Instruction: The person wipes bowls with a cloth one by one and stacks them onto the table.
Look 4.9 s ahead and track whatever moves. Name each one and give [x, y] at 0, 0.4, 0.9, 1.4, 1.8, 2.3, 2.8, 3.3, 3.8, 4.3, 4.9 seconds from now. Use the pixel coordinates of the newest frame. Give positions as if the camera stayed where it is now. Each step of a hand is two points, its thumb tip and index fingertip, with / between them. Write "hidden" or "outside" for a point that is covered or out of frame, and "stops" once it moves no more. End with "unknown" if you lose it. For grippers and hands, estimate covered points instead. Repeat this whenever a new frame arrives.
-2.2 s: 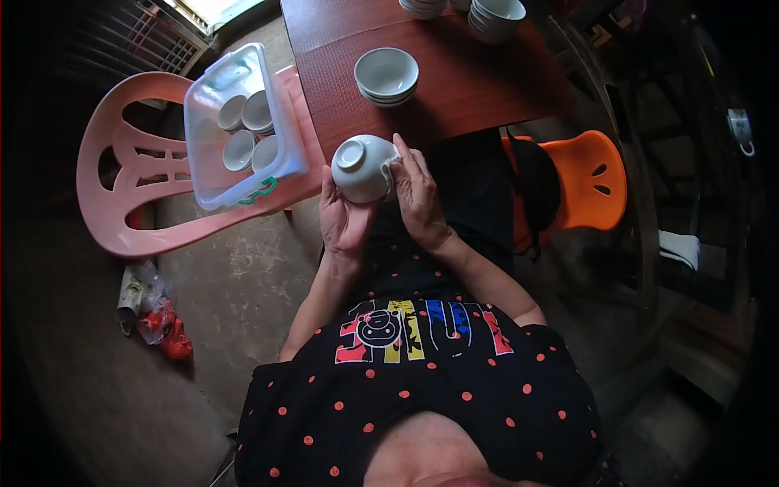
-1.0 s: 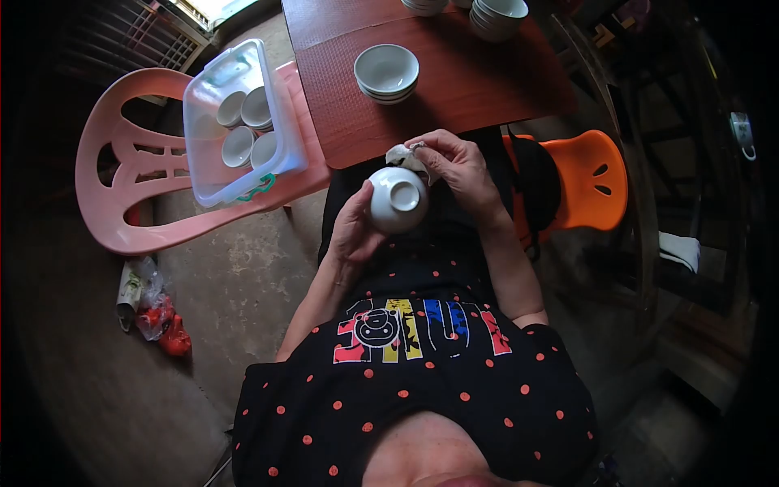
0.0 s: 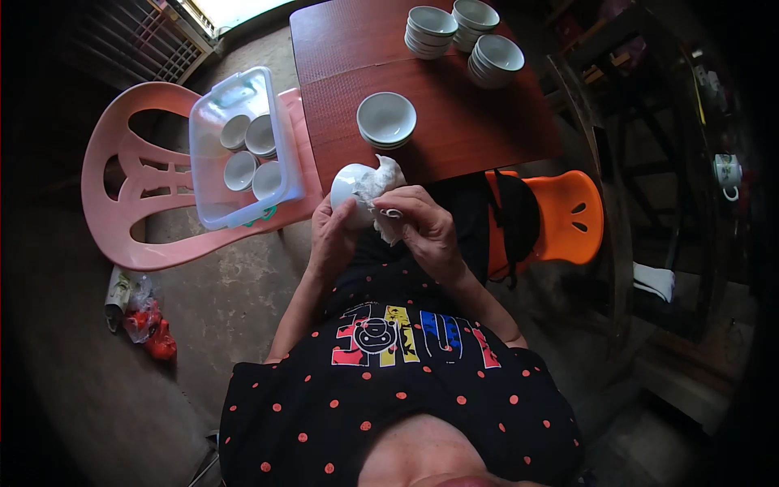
white ceramic bowl: [357, 195] [387, 214] [404, 200] [396, 181] [402, 203] [414, 193] [401, 166] [400, 172] [412, 184] [422, 195] [420, 192]
small white wiping cloth: [383, 192] [392, 187] [410, 166] [424, 162] [398, 169] [422, 155] [426, 161] [423, 176] [424, 165] [430, 167] [439, 172]
left hand: [349, 201]/[357, 182] [395, 238]/[396, 217] [410, 237]/[414, 216] [382, 197]/[394, 177] [375, 186]/[403, 180] [382, 176]/[408, 169] [382, 175]/[397, 154] [398, 197]/[405, 179] [413, 221]/[418, 210] [428, 232]/[431, 216] [413, 237]/[416, 229]
right hand: [388, 223]/[375, 203] [392, 192]/[376, 174] [411, 157]/[382, 166] [411, 180]/[399, 149] [400, 169]/[377, 164] [424, 141]/[391, 147] [429, 151]/[428, 114] [420, 182]/[417, 135] [390, 199]/[385, 174] [432, 154]/[407, 161] [386, 204]/[374, 184]

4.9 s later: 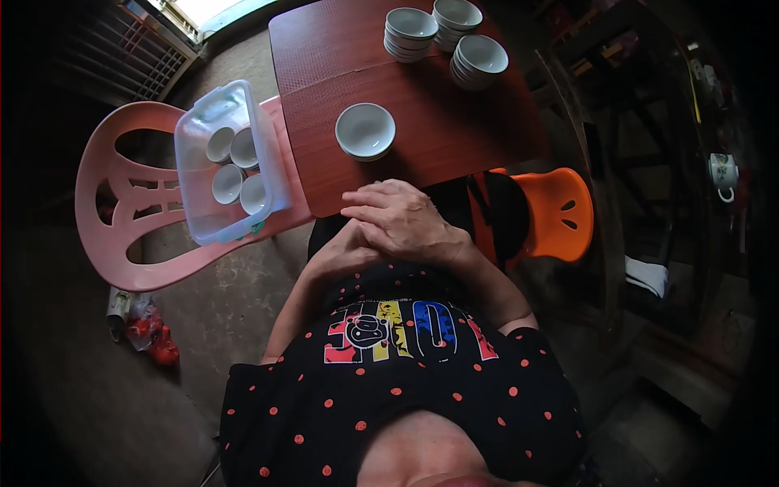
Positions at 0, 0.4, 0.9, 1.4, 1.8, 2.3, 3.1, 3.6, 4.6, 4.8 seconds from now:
white ceramic bowl: [399, 207] [397, 205] [391, 230] [398, 206] [385, 183] [388, 202] [407, 226] [415, 218] [404, 218] [402, 217]
small white wiping cloth: [417, 185] [423, 187] [421, 186] [418, 184] [399, 199] [405, 184] [408, 207] [426, 193] [424, 200] [424, 201]
left hand: [392, 253]/[395, 244] [395, 241]/[399, 226] [386, 252]/[402, 231] [381, 217]/[399, 203] [355, 177]/[383, 165] [380, 201]/[394, 185] [411, 250]/[413, 241] [407, 257]/[410, 251] [406, 235]/[407, 223] [396, 247]/[399, 240]
right hand: [363, 225]/[351, 204] [424, 177]/[410, 185] [378, 229]/[358, 206] [421, 162]/[389, 165] [388, 202]/[407, 154] [409, 168]/[397, 152] [394, 200]/[402, 200] [418, 176]/[400, 191] [372, 230]/[359, 216] [417, 180]/[386, 177]

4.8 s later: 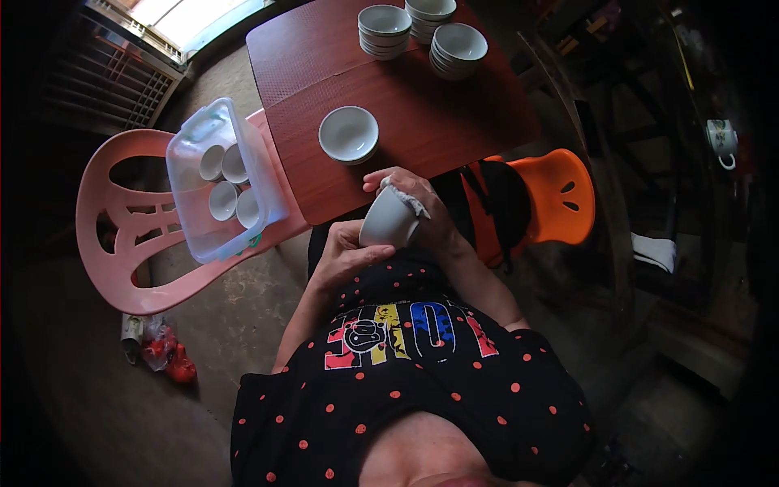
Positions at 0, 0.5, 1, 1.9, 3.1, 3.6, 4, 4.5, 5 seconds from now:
white ceramic bowl: [389, 219] [373, 222] [398, 213] [382, 207] [377, 207] [361, 217] [345, 214] [339, 208] [337, 202]
small white wiping cloth: [410, 201] [409, 192] [407, 185] [386, 185] [409, 187] [368, 210] [350, 208] hidden hidden
left hand: [387, 249]/[391, 242] [393, 240]/[394, 229] [402, 250]/[404, 232] [397, 239]/[395, 219] [357, 225]/[372, 206] [318, 198]/[363, 190] [309, 203]/[342, 184] [346, 213]/[336, 176] [323, 190]/[331, 169]
right hand: [400, 180]/[370, 180] [373, 207]/[354, 190] [406, 169]/[372, 174] [393, 179]/[373, 161] [404, 178]/[386, 180] [365, 200]/[358, 200] [348, 245]/[347, 229] [345, 270]/[333, 224] [352, 239]/[338, 220]

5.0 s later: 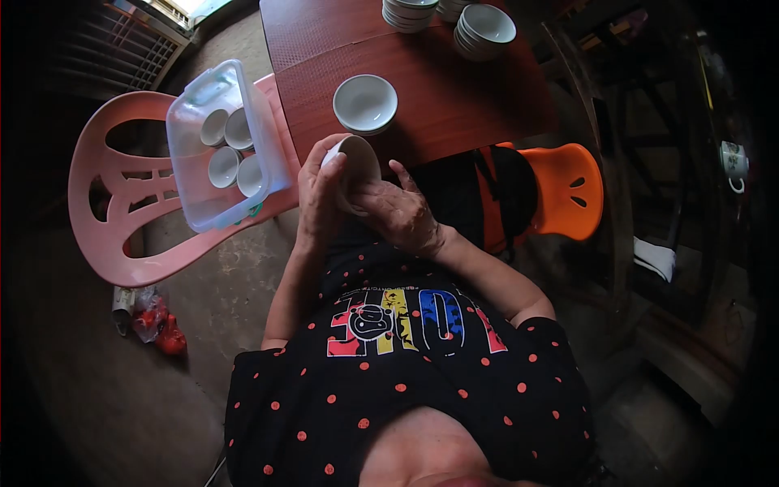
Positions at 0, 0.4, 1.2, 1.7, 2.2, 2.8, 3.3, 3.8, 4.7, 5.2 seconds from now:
white ceramic bowl: [352, 173] [357, 184] [347, 172] [349, 174] [338, 178] [343, 152] [344, 155] [340, 174] [352, 180] [340, 173]
small white wiping cloth: hidden hidden hidden hidden [366, 168] [365, 173] [373, 174] [370, 162] [366, 142] [371, 149]
left hand: [338, 159]/[347, 137] [340, 154]/[357, 135] [341, 180]/[344, 141] [336, 174]/[344, 143] [308, 173]/[338, 149] [329, 168]/[328, 127] [336, 171]/[325, 130] [316, 162]/[336, 148] [338, 179]/[348, 146] [330, 173]/[334, 141]
right hand: [363, 214]/[351, 192] [365, 216]/[351, 201] [356, 218]/[347, 197] [357, 216]/[348, 201] [347, 219]/[334, 187] [346, 201]/[335, 179] [346, 214]/[334, 188] [356, 212]/[334, 199] [361, 163]/[347, 141] [366, 171]/[364, 169]

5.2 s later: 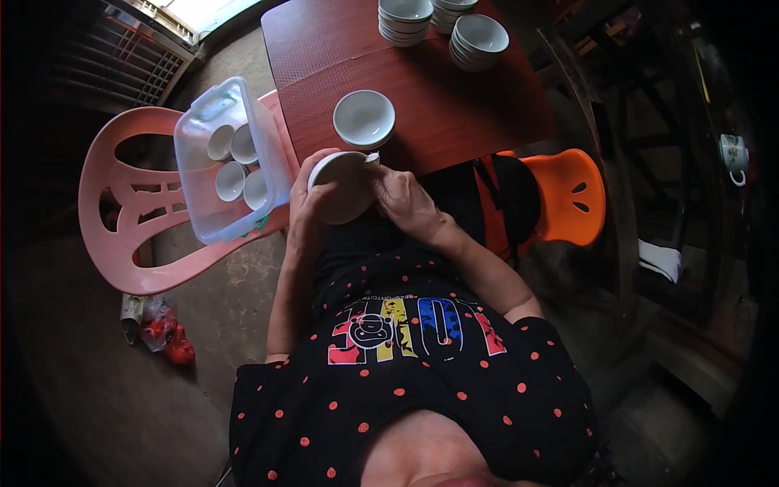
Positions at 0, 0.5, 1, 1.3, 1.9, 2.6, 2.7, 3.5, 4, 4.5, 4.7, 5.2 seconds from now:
white ceramic bowl: [341, 186] [355, 200] [375, 177] [377, 179] [360, 107] [360, 114] stops
white ceramic bowl: [243, 142] [243, 142] [243, 142] [243, 142] [243, 142] [243, 142] [243, 142] [246, 143] [241, 142] [266, 197] [340, 206] [354, 238]
small white wiping cloth: [370, 162] [359, 172] [394, 150] [400, 167] [439, 196] [438, 191] [435, 175] [428, 146] [416, 185] [398, 179] [344, 211] [367, 215]
left hand: [330, 186]/[334, 155] [340, 199]/[344, 170] [348, 183]/[336, 186] [350, 176]/[339, 183] [337, 106]/[325, 128] [338, 115]/[328, 138] [340, 114]/[328, 138] [260, 152]/[258, 153] [249, 147]/[250, 148] [244, 213]/[249, 193] [334, 225]/[336, 203] [381, 245]/[377, 225]
right hand: [365, 184]/[364, 182] [375, 184]/[372, 177] [402, 166]/[403, 156] [403, 173]/[403, 164] [443, 187]/[432, 201] [441, 178]/[433, 193] [440, 164]/[429, 180] [433, 155]/[435, 142] [426, 192]/[426, 179] [415, 186]/[403, 154] [368, 221]/[349, 190] [357, 240]/[341, 222]

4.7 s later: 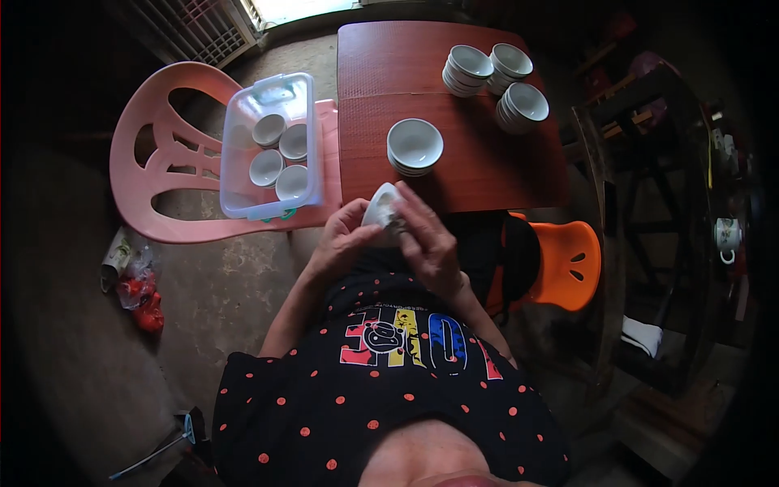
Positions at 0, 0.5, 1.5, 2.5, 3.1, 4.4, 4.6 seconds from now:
white ceramic bowl: [385, 213] [388, 246] [372, 229] [334, 253] [389, 249] [368, 244] [369, 253]
small white wiping cloth: [392, 215] [408, 226] [387, 205] hidden [395, 218] [388, 234] [383, 219]
left hand: [375, 228]/[380, 210] [410, 257]/[410, 239] [378, 251]/[378, 232] [351, 276]/[361, 248] [391, 275]/[392, 252] [365, 268]/[366, 240] [369, 279]/[370, 250]
right hand: [409, 230]/[402, 199] [393, 245]/[383, 226] [392, 218]/[381, 195] [338, 255]/[333, 232] [400, 232]/[389, 212] [359, 260]/[353, 233] [384, 233]/[368, 211]

